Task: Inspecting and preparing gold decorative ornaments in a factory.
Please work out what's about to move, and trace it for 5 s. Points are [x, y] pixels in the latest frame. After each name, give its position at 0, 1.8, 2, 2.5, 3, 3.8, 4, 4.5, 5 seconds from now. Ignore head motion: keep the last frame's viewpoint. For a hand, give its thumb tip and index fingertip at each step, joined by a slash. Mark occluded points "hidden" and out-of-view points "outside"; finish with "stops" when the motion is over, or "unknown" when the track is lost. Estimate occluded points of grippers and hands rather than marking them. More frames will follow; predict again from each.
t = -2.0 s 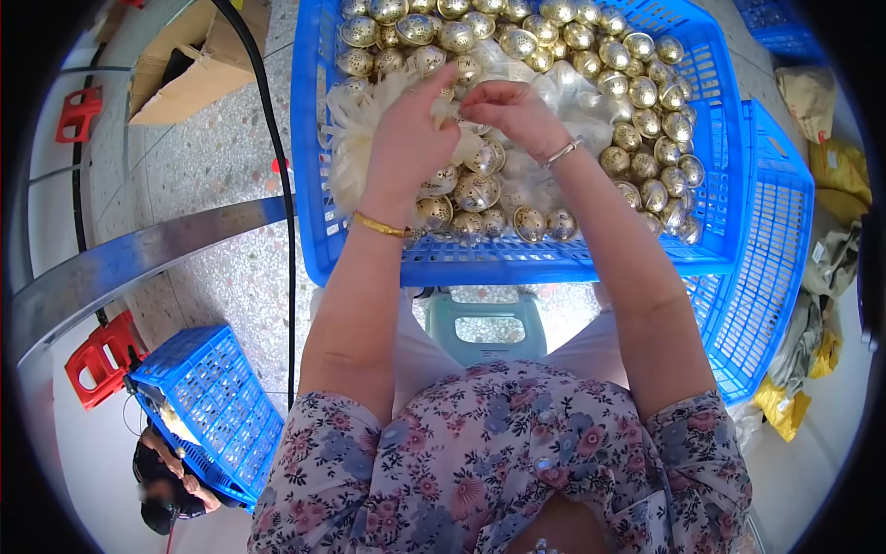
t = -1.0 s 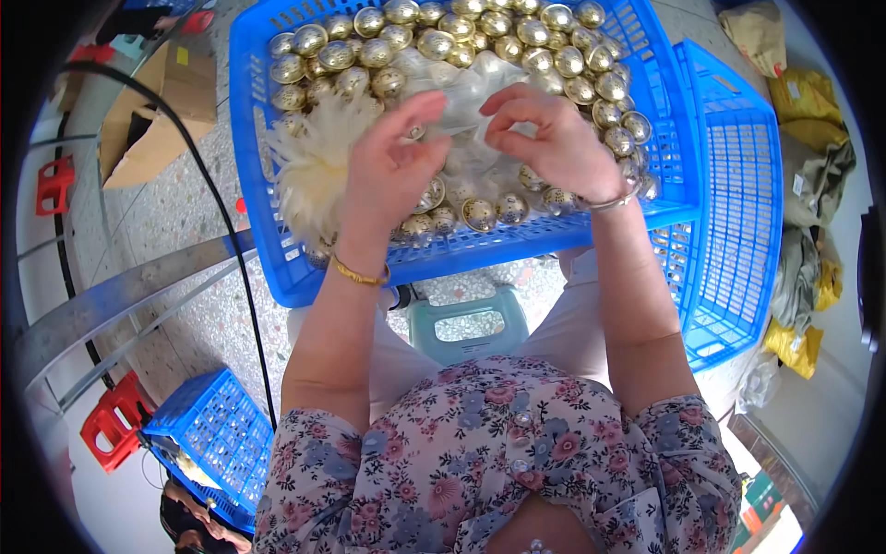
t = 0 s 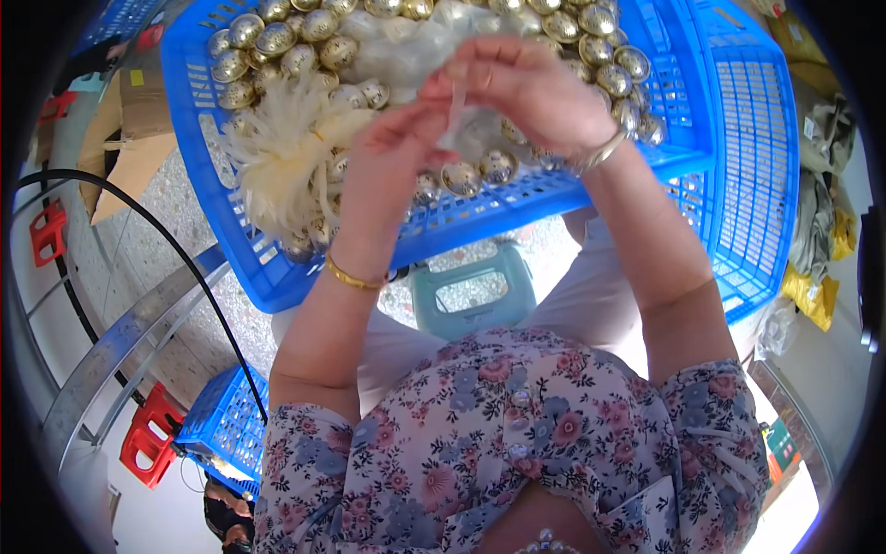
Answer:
gold perforated egg ornament: hidden [397, 122] [398, 128] [415, 166] [403, 149] [397, 130] stops
sheer cream ribbon strip: [455, 111] [427, 114] [422, 105] [419, 120] [415, 112] [414, 141] [411, 143] [411, 132] [407, 136]
left hand: [437, 116]/[443, 104] [359, 103]/[395, 91] [347, 102]/[391, 94] [409, 115]/[431, 126] [376, 109]/[403, 109] [370, 102]/[390, 97] [374, 98]/[395, 99] [362, 98]/[387, 103] [366, 96]/[391, 99]
right hand: [454, 71]/[441, 79] [448, 112]/[447, 114] [442, 107]/[445, 111] [438, 120]/[440, 113] [437, 112]/[434, 107] [432, 142]/[431, 140] [430, 141]/[428, 139] [430, 128]/[424, 124] [425, 131]/[422, 129]

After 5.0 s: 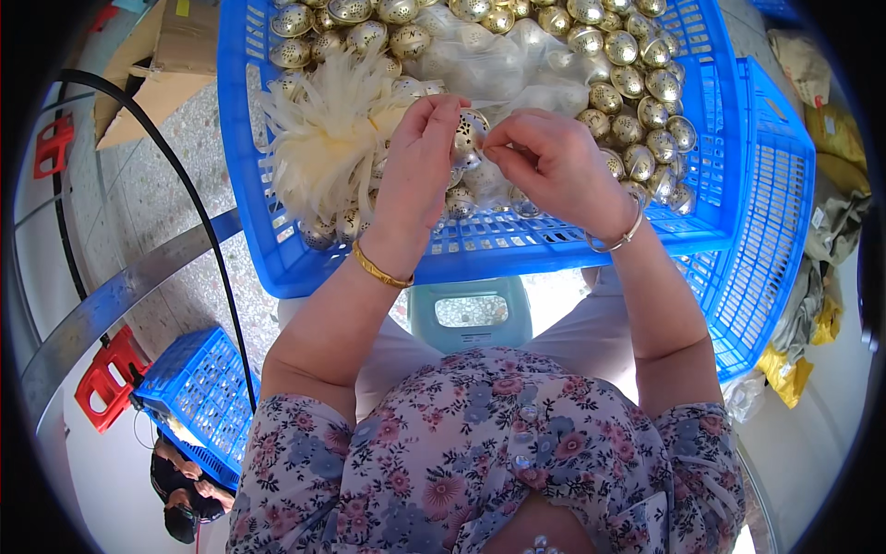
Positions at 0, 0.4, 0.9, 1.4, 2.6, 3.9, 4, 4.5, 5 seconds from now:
gold perforated egg ornament: [465, 138] [461, 136] [477, 99] [460, 105] [495, 130] [482, 157] [484, 151] [478, 164] [483, 166]
sheer cream ribbon strip: [482, 150] [475, 147] [502, 107] [479, 110] [525, 169] [489, 98] [489, 95] [493, 114] [501, 122]
left hand: [451, 96]/[469, 106] [446, 96]/[464, 105] [490, 130]/[491, 86] [465, 106]/[468, 102] [514, 209]/[548, 198] [423, 85]/[437, 67] [459, 104]/[473, 89] [478, 113]/[494, 121] [486, 120]/[505, 131]
right hand: [501, 151]/[499, 148] [492, 150]/[489, 145] [512, 112]/[515, 112] [504, 111]/[489, 108] [518, 105]/[492, 96] [482, 136]/[467, 135] [482, 133]/[467, 133] [469, 156]/[461, 161] [471, 154]/[469, 166]

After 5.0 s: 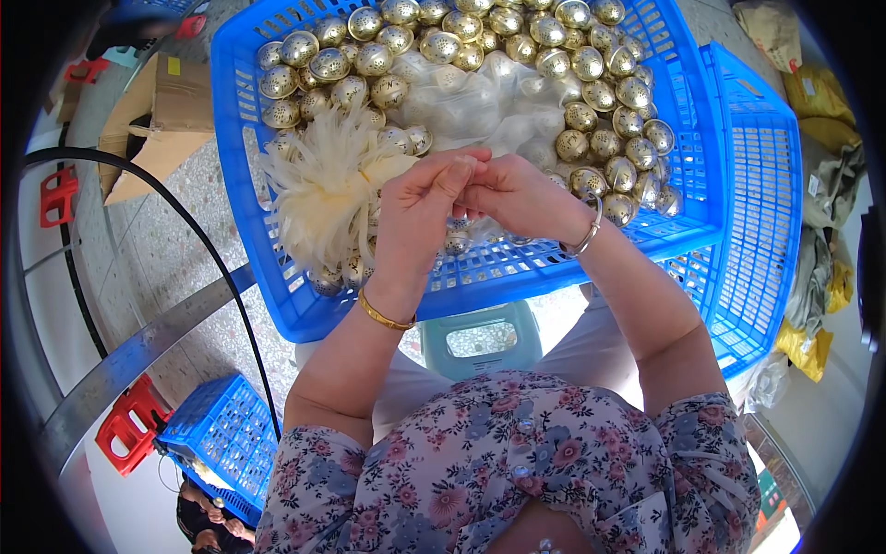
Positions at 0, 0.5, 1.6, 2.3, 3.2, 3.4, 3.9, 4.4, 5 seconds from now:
gold perforated egg ornament: [467, 205] [468, 158] [468, 210] [455, 211] [462, 203] [446, 203] [434, 137] [482, 150] [499, 202]
sheer cream ribbon strip: [476, 162] [469, 161] [484, 173] [475, 169] [475, 164] [475, 163] [461, 181] [460, 178] [488, 215]
left hand: [461, 163]/[481, 171] [452, 158]/[464, 159] [474, 181]/[482, 185] [461, 184]/[469, 172] [462, 170]/[467, 176] [473, 175]/[475, 180] [442, 177]/[450, 171] [463, 174]/[465, 161] [494, 214]/[500, 197]
right hand: [453, 196]/[455, 207] [491, 179]/[480, 165] [503, 170]/[504, 166] [481, 159]/[483, 187] [490, 159]/[487, 178] [490, 165]/[483, 178] [466, 197]/[458, 204] [485, 187]/[491, 178] [516, 213]/[544, 166]

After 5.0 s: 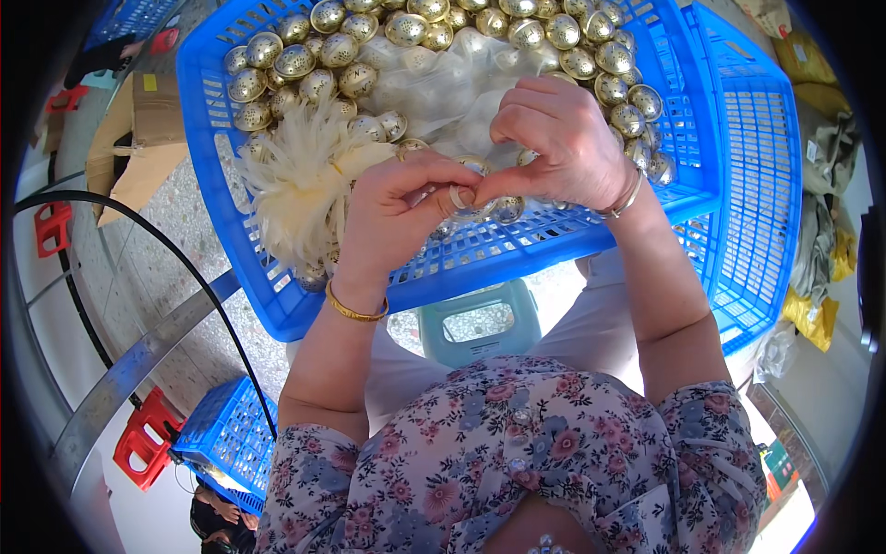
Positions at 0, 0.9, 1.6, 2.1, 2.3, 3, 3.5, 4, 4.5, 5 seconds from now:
gold perforated egg ornament: [469, 183] [468, 206] [436, 136] [432, 138] [426, 139] [417, 144] [417, 134] [424, 141] [463, 141] [468, 152]
sheer cream ribbon strip: [458, 197] [449, 183] [419, 147] [430, 142] [427, 139] [436, 138] [432, 136] [427, 141] [440, 144] [439, 160]
left hand: [465, 196]/[470, 177] [459, 181]/[461, 174] [410, 153]/[420, 141] [422, 153]/[427, 141] [423, 156]/[419, 144] [426, 155]/[423, 144] [432, 158]/[421, 146] [415, 145]/[409, 138] [419, 151]/[416, 146] [448, 167]/[439, 130]
right hand: [488, 193]/[513, 140] [478, 178]/[502, 137] [438, 159]/[434, 151] [444, 148]/[438, 143] [441, 146]/[435, 139] [452, 134]/[441, 134] [445, 140]/[437, 141] [448, 148]/[439, 131] [469, 148]/[471, 142] [475, 155]/[475, 147]

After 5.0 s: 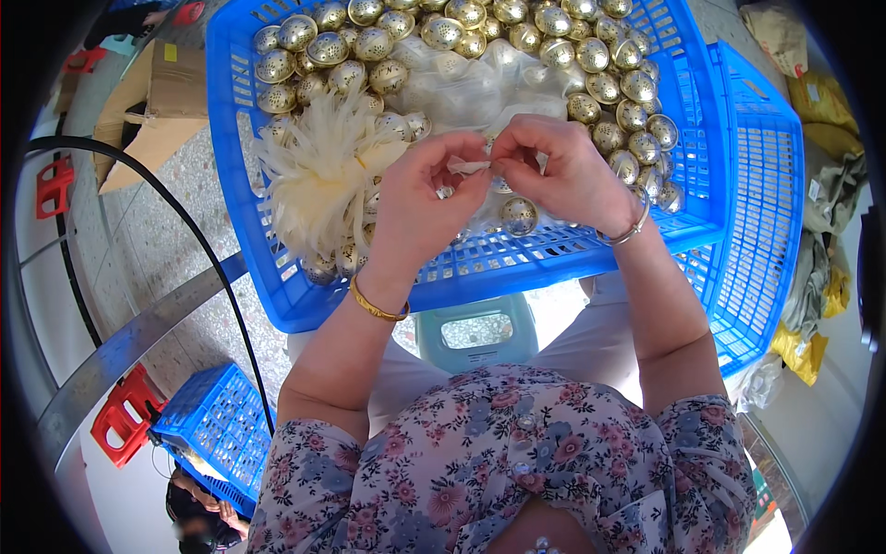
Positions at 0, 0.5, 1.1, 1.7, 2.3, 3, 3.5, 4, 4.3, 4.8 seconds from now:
gold perforated egg ornament: [498, 162] [505, 160] [520, 155] [535, 161] [719, 225] hidden hidden hidden hidden hidden
sheer cream ribbon strip: [469, 166] [475, 166] [491, 158] [508, 172] [713, 184] hidden hidden hidden hidden hidden
left hand: [477, 174]/[473, 137] [479, 176]/[477, 159] [471, 164]/[473, 156] [488, 183]/[490, 173] [461, 147]/[465, 143] [241, 115]/[251, 103] [233, 115]/[247, 101] [333, 99]/[330, 79] [329, 105]/[324, 81] [361, 140]/[346, 99]
right hand: [505, 165]/[506, 158] [506, 169]/[504, 162] [525, 157]/[521, 156] [538, 169]/[540, 163] [731, 221]/[728, 213] [755, 218]/[756, 212] [433, 121]/[429, 105] [426, 119]/[416, 111] [420, 110]/[414, 92] [419, 112]/[417, 117]

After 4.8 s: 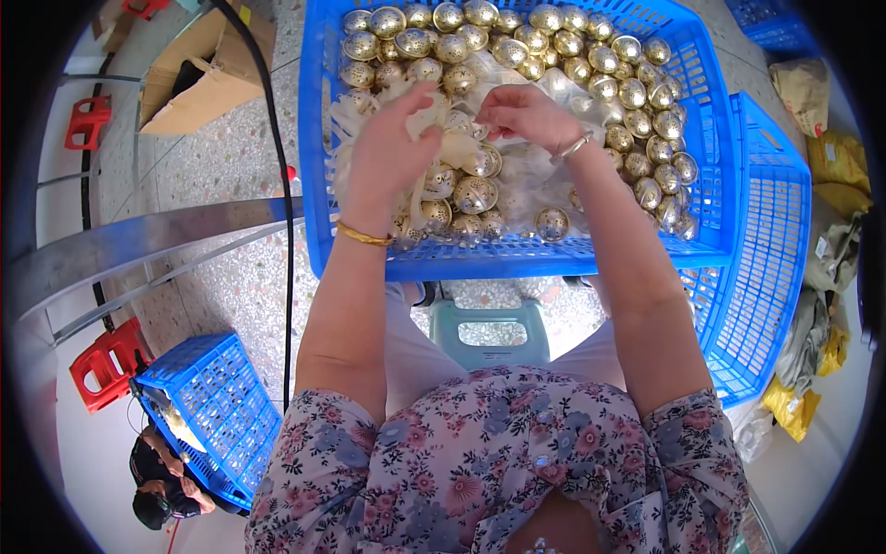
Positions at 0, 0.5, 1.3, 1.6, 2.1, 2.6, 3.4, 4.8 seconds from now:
sheer cream ribbon strip: [478, 127] [424, 166] [538, 227] [532, 219] [550, 220] [539, 206] [516, 180] [700, 111]
bundle of cream ribbons: [401, 143] [401, 143] [401, 143] [401, 143] [401, 143] [401, 143] [401, 143] [578, 101]
left hand: [435, 125]/[428, 87] [441, 158]/[443, 151] [536, 242]/[535, 226] [512, 212]/[519, 201] [536, 234]/[537, 214] [537, 209]/[530, 203] [506, 161]/[509, 189] [555, 99]/[577, 81]
right hand: [485, 115]/[480, 120] [437, 147]/[430, 152] [553, 229]/[544, 215] [552, 232]/[544, 213] [565, 224]/[562, 219] [538, 240]/[531, 205] [535, 188]/[533, 179] [708, 120]/[704, 115]

